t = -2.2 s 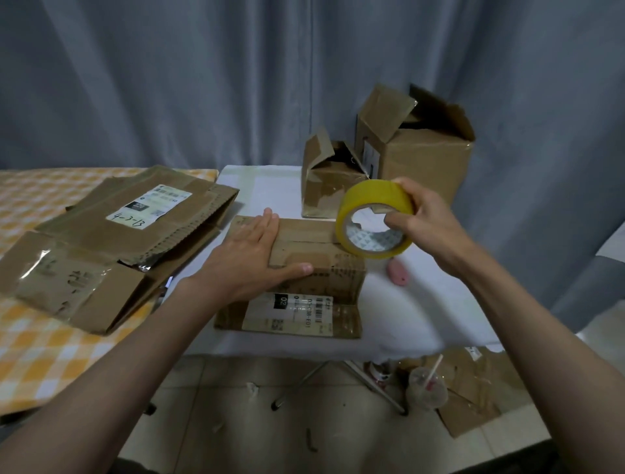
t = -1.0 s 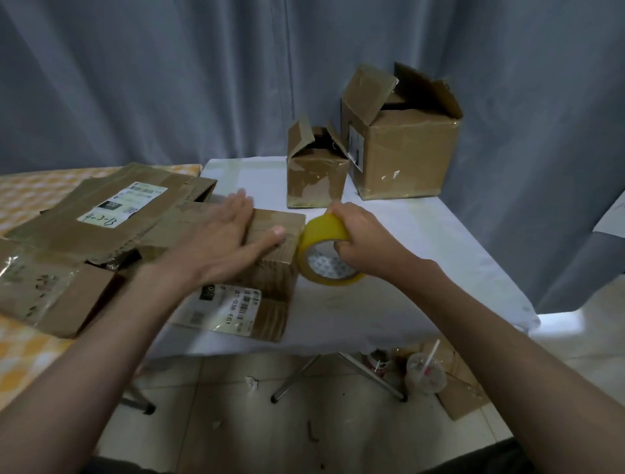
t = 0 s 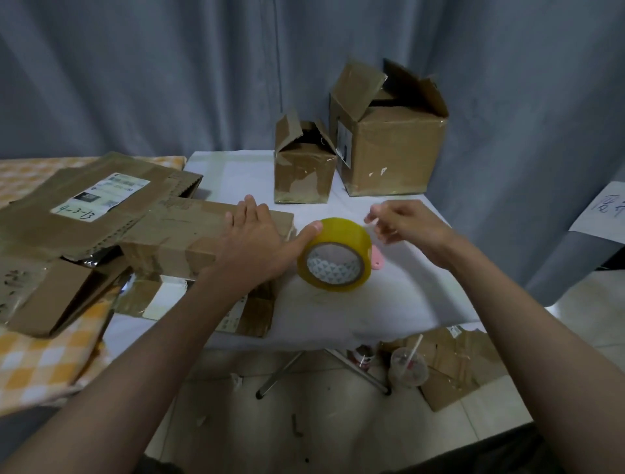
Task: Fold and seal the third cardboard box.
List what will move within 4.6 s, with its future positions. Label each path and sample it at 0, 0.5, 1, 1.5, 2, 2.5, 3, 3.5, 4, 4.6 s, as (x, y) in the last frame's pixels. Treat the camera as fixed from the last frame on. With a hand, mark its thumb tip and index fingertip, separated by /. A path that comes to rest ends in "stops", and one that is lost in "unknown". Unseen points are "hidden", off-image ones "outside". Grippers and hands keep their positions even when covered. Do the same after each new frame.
yellow tape roll: (335, 254) (335, 255) (335, 256) (335, 257) (334, 256) (334, 257) (334, 258) (360, 253) (344, 249) (338, 246)
small pink cutter: (376, 257) (357, 200) (307, 216) (304, 221) (346, 219) hidden hidden hidden hidden hidden
left hand: (318, 225)/(261, 200) (321, 234)/(258, 206) (323, 234)/(257, 201) (321, 234)/(258, 199) (325, 234)/(258, 199) (322, 233)/(258, 198) (289, 217)/(263, 208) (293, 224)/(264, 208) (296, 222)/(272, 203) (315, 208)/(318, 214)
right hand: (371, 204)/(366, 222) (357, 196)/(352, 195) (314, 217)/(301, 216) (315, 218)/(296, 222) (344, 226)/(330, 224) (297, 225)/(297, 231) (300, 222)/(299, 229) (340, 213)/(336, 217) (350, 221)/(341, 220) (335, 232)/(337, 192)

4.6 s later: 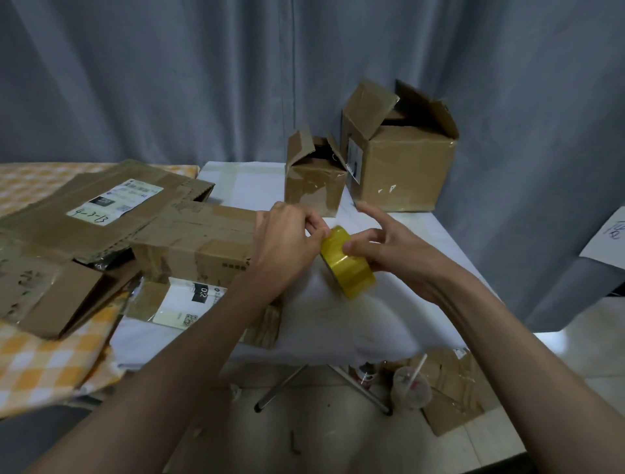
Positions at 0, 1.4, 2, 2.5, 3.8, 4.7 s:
small oblong cardboard box with white label: (210, 260) (221, 265) (217, 279) (210, 283) (225, 283) (225, 283)
yellow tape roll: (347, 262) (349, 274) (357, 268) (357, 268) (346, 241) (346, 254)
left hand: (325, 223)/(328, 229) (267, 288)/(272, 216) (250, 253)/(235, 223) (222, 270)/(168, 235) (311, 212)/(316, 198) (333, 226)/(332, 223)
right hand: (345, 248)/(347, 208) (344, 292)/(325, 260) (292, 246)/(283, 229) (289, 242)/(281, 218) (359, 250)/(354, 236) (349, 252)/(347, 237)

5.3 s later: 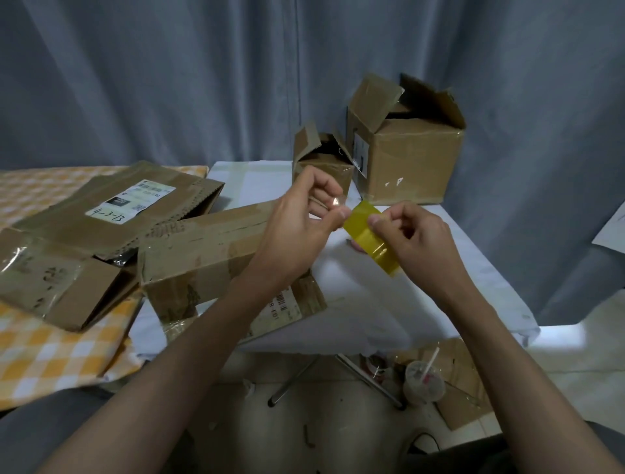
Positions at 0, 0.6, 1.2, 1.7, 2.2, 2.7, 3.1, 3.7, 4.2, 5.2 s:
small oblong cardboard box with white label: (228, 264) (228, 264) (228, 264) (228, 264) (236, 274) (228, 274) (225, 273) (227, 275) (227, 273) (219, 274)
yellow tape roll: (375, 237) (362, 257) (357, 284) (350, 286) (346, 289) stops
small pink cutter: (353, 244) (353, 244) (353, 244) (353, 244) (353, 244) (363, 243) (350, 215) (338, 231) (370, 237) hidden
left hand: (345, 207)/(338, 195) (308, 195)/(312, 184) (277, 181)/(287, 169) (269, 192)/(286, 181) (315, 204)/(307, 213) (348, 246)/(303, 223) (349, 252)/(306, 226) (352, 251)/(309, 232) (353, 253)/(307, 229) (354, 250)/(306, 227)
right hand: (373, 215)/(380, 227) (361, 235)/(362, 253) (339, 242)/(335, 261) (335, 245)/(339, 269) (333, 250)/(329, 265) (355, 250)/(348, 247) (355, 215)/(353, 216) (333, 231)/(327, 232) (361, 249)/(360, 245) (323, 248)/(321, 255)

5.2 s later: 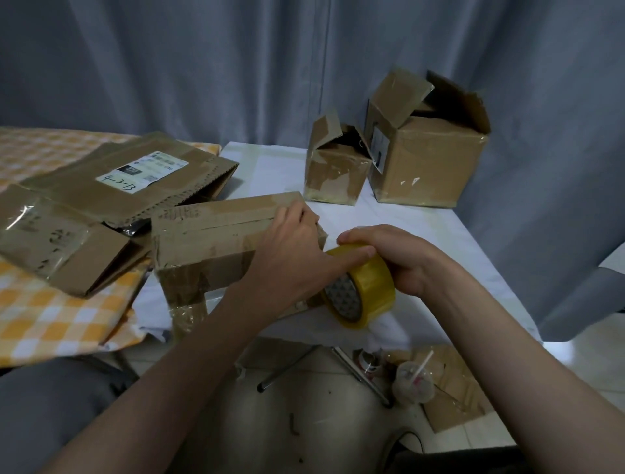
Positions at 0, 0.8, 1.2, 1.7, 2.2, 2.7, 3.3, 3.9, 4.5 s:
yellow tape roll: (357, 285) (357, 287) (378, 267) (361, 271) (365, 255) (388, 245) (388, 226) (352, 225) (361, 221)
left hand: (371, 245)/(321, 217) (335, 225)/(314, 219) (329, 243)/(316, 217) (362, 236)/(361, 229) (343, 214)/(345, 218) (359, 197)/(355, 204) (328, 232)/(314, 209) (316, 274)/(322, 232) (318, 275)/(322, 234)
right hand: (338, 240)/(334, 247) (334, 240)/(343, 246) (378, 232)/(375, 231) (366, 232)/(355, 226) (362, 239)/(360, 216) (386, 223)/(388, 221) (381, 212)/(380, 205) (348, 225)/(342, 214) (310, 211)/(305, 216)

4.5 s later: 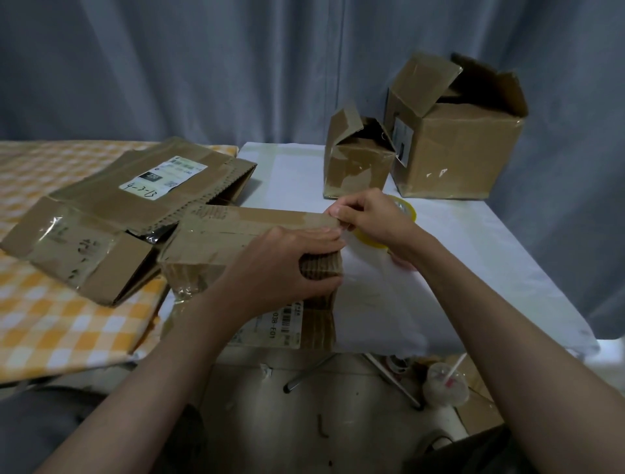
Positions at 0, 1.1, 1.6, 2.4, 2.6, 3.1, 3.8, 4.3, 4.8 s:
small oblong cardboard box with white label: (254, 266) (256, 267) (254, 266) (256, 264) (264, 261) (281, 257) (282, 261) (304, 242) (310, 232)
yellow tape roll: (385, 221) (385, 221) (385, 221) (385, 221) (385, 221) (385, 221) (383, 219) (406, 204) (396, 228)
left hand: (345, 278)/(347, 234) (360, 278)/(342, 273) (349, 276)/(340, 270) (295, 279)/(291, 225) (290, 261)/(288, 211) (277, 214)/(277, 233) (266, 303)/(282, 242) (309, 252)/(306, 231) (346, 213)/(353, 179)
right hand: (333, 210)/(327, 216) (341, 220)/(332, 215) (341, 229)/(334, 217) (327, 203)/(316, 218) (329, 195)/(336, 201) (340, 217)/(344, 235) (395, 237)/(389, 221) (416, 226)/(418, 207) (417, 252)/(415, 234)

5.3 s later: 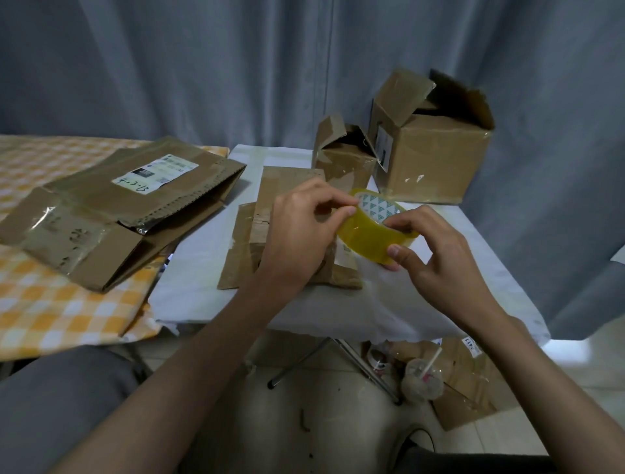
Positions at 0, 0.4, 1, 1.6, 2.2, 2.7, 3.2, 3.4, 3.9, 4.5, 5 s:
yellow tape roll: (375, 228) (393, 242) (388, 250) (388, 261) stops
small pink cutter: (393, 264) (393, 264) (393, 264) hidden hidden hidden (383, 201) (373, 208) (364, 221) (359, 223) (412, 231)
left hand: (351, 205)/(355, 195) (341, 196)/(345, 197) (313, 204)/(313, 202) (241, 235)/(239, 234) (274, 201)/(270, 174) (380, 236)/(320, 224) (386, 241)/(323, 221) (384, 241)/(324, 223) (382, 245)/(326, 229) stops
right hand: (387, 245)/(384, 226) (398, 219)/(389, 222) (399, 203)/(391, 229) (350, 225)/(381, 245) (392, 204)/(386, 231) (397, 249)/(390, 252) (375, 201)/(369, 198) (367, 216)/(359, 212) (370, 226)/(358, 222) (364, 225)/(350, 225) (405, 243)/(387, 240)

